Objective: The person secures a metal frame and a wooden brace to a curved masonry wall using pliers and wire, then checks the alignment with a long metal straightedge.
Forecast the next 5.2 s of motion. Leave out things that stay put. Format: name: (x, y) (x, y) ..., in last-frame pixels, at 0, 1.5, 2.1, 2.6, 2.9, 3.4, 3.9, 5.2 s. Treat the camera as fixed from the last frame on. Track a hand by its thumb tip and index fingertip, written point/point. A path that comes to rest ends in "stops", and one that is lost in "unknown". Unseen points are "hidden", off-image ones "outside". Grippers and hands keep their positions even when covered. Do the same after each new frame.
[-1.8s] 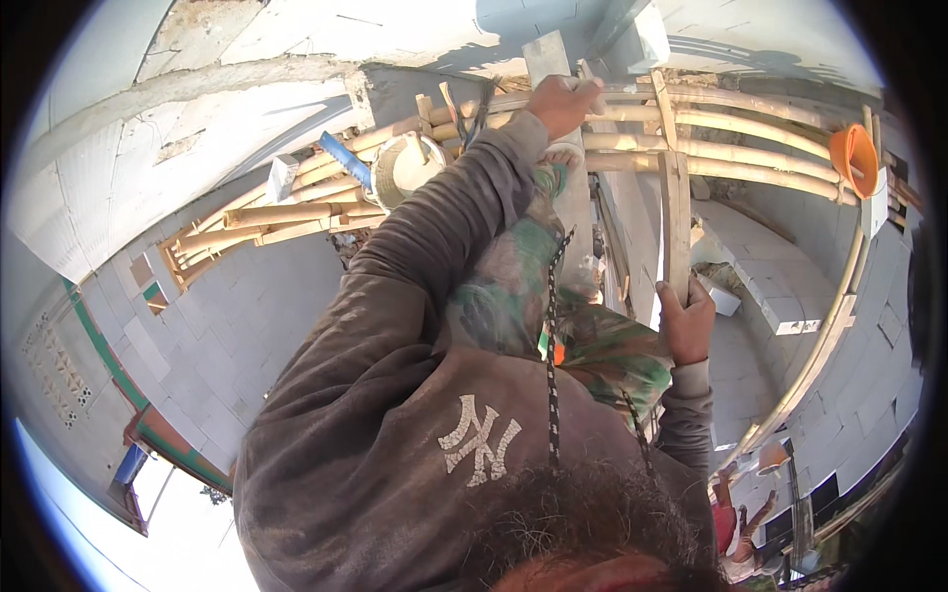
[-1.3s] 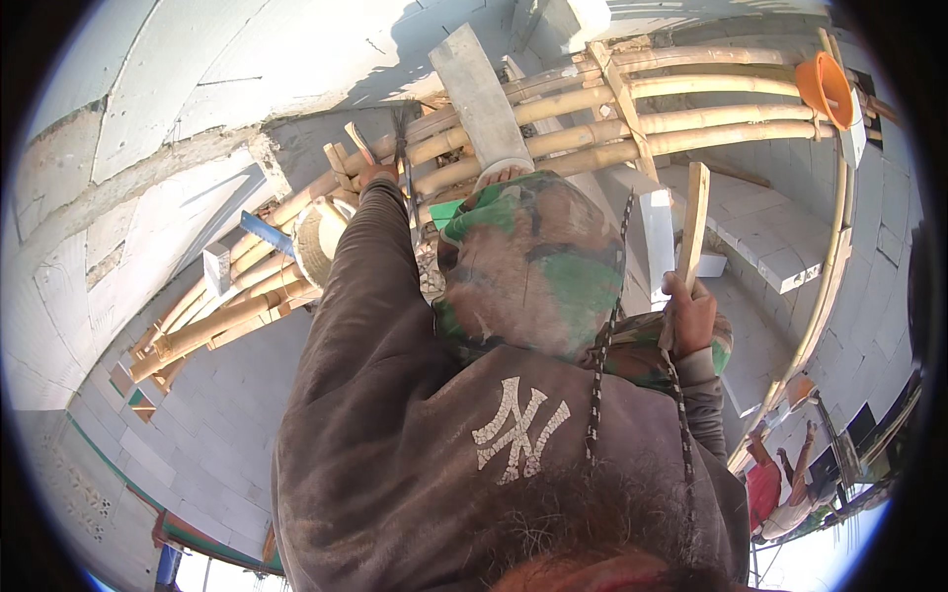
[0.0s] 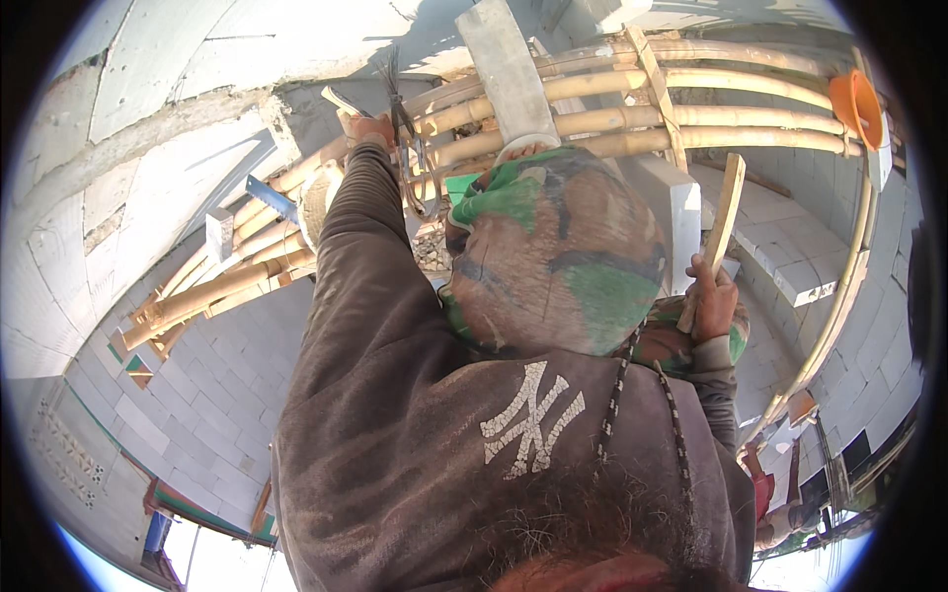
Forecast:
claw hammer: (353, 112) (328, 29) hidden hidden hidden hidden (826, 545) hidden
left hand: (385, 117)/(364, 122) (407, 25)/(397, 20) unknown
right hand: (698, 257)/(693, 268) (720, 267)/(686, 266) unknown

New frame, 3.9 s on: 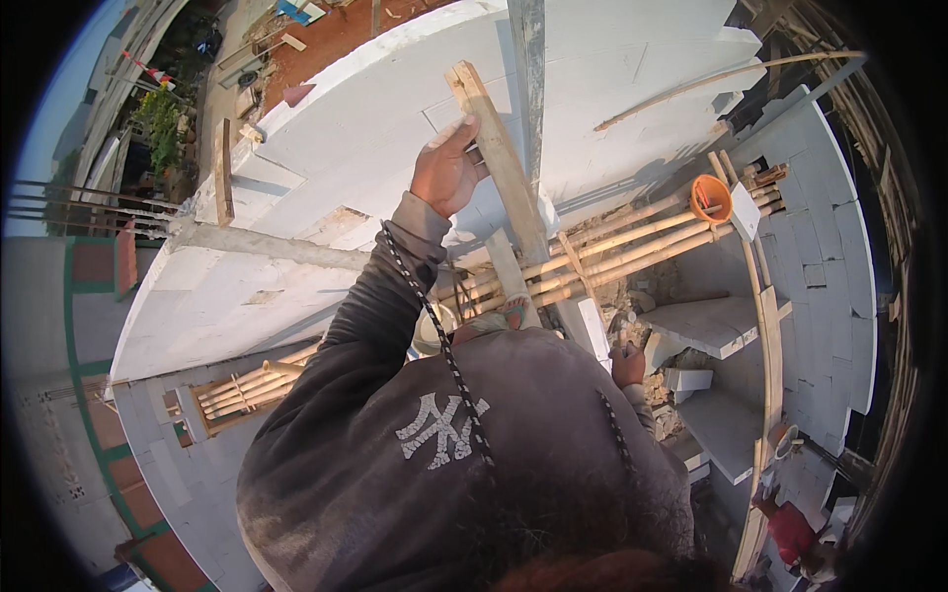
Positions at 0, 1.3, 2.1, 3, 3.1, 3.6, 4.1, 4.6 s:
short wooden plank: (501, 163) (544, 219) (640, 262) (477, 25) (488, 15) (492, 29) (489, 27) (496, 30)
claw hammer: (619, 340) (641, 327) (695, 228) (668, 295) (673, 307) (663, 337) (653, 321) (658, 250)
left hand: (473, 120)/(494, 118) (517, 196)/(527, 184) (604, 266)/(608, 219) outside outside outside outside outside
right hand: (613, 349)/(614, 350) (639, 304)/(633, 298) (693, 199)/(688, 192) (665, 266)/(666, 262) (671, 279)/(672, 276) (664, 312)/(667, 309) (654, 295)/(657, 291) (652, 226)/(663, 206)

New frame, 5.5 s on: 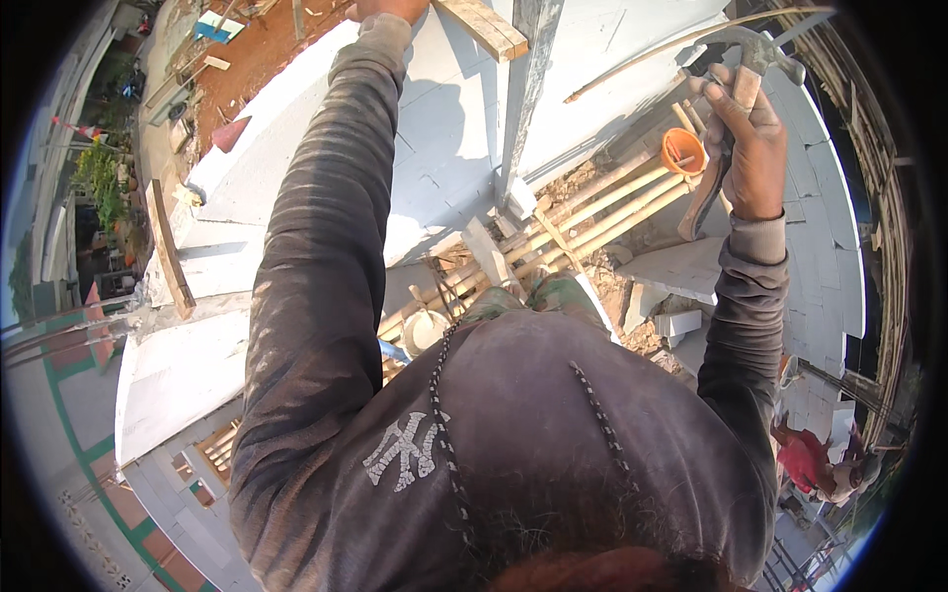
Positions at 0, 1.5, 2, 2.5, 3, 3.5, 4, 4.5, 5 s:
short wooden plank: (471, 15) (459, 26) (459, 23) (454, 18) stops
claw hammer: (729, 130) outside outside outside outside outside outside outside outside
right hand: (714, 86)/(710, 68) outside outside outside outside outside outside outside outside

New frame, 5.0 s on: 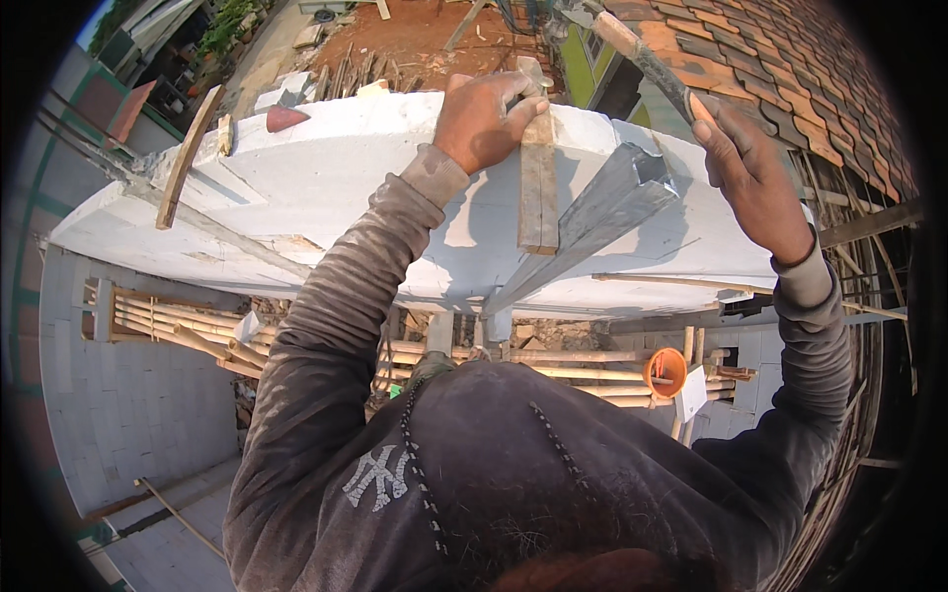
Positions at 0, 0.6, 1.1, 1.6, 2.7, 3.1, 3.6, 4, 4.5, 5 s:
claw hammer: (659, 77) (712, 54) (697, 67) (644, 107) (769, 44) (785, 43) (746, 59) (786, 51) (671, 91) (624, 125)
left hand: (547, 105)/(527, 101) (542, 105)/(520, 101) (542, 107)/(525, 104) (545, 109)/(529, 103) (540, 109)/(527, 103) (541, 111)/(529, 103) (552, 124)/(529, 84) (555, 131)/(518, 63) stops
right hand: (701, 128)/(688, 110) (713, 113)/(704, 112) (711, 122)/(704, 126) (700, 130)/(699, 127) (741, 102)/(726, 126) (737, 107)/(724, 126) (717, 114)/(711, 139) (739, 112)/(724, 135) (698, 137)/(693, 161) (669, 166)/(678, 174)

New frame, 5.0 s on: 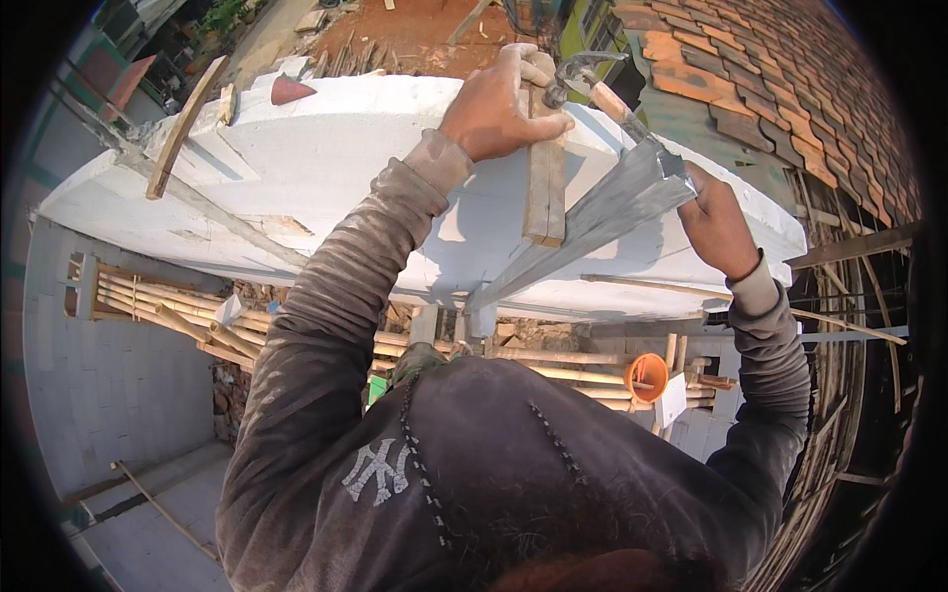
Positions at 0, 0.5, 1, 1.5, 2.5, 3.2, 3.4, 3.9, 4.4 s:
claw hammer: (634, 126) (661, 100) (636, 128) (631, 128) (385, 49) (425, 78) stops
left hand: (565, 126)/(530, 51) (564, 128)/(525, 42) (564, 127)/(529, 42) (562, 127)/(528, 46) (360, 336)/(341, 311) (375, 435)/(368, 435) (370, 419)/(362, 419) (367, 414)/(368, 415) (375, 412)/(372, 415)
right hand: (674, 170)/(681, 178) (685, 152)/(690, 175) (666, 164)/(677, 177) (662, 172)/(674, 197) (445, 41)/(493, 28) (496, 69)/(485, 44) (552, 13)/(559, 5) (443, 336)/(448, 334) (415, 359)/(418, 355)

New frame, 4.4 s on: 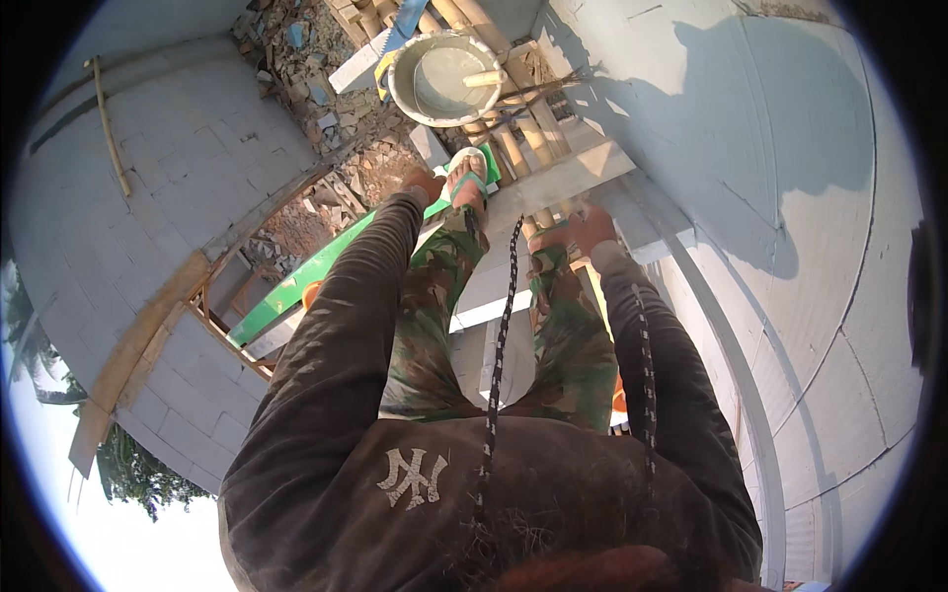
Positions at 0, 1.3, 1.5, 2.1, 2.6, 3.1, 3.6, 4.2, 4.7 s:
looped bundle of tie wire: (530, 95) (534, 131) (560, 143) (743, 289) (749, 245) hidden hidden hidden hidden
metal pincer pliers: hidden (572, 148) (613, 189) (795, 389) hidden outside (787, 504) (767, 483) (743, 475)
left hand: (446, 181)/(435, 175) (535, 151)/(531, 153) (562, 158)/(566, 165) (725, 368)/(734, 337) (765, 332)/(764, 292) unknown
right hand: (571, 213)/(576, 207) (575, 172)/(593, 168) (600, 226)/(608, 217) (743, 406)/(731, 387) outside/(762, 588) outside (747, 508)/(740, 504) (728, 488)/(721, 485) (707, 483)/(701, 478)

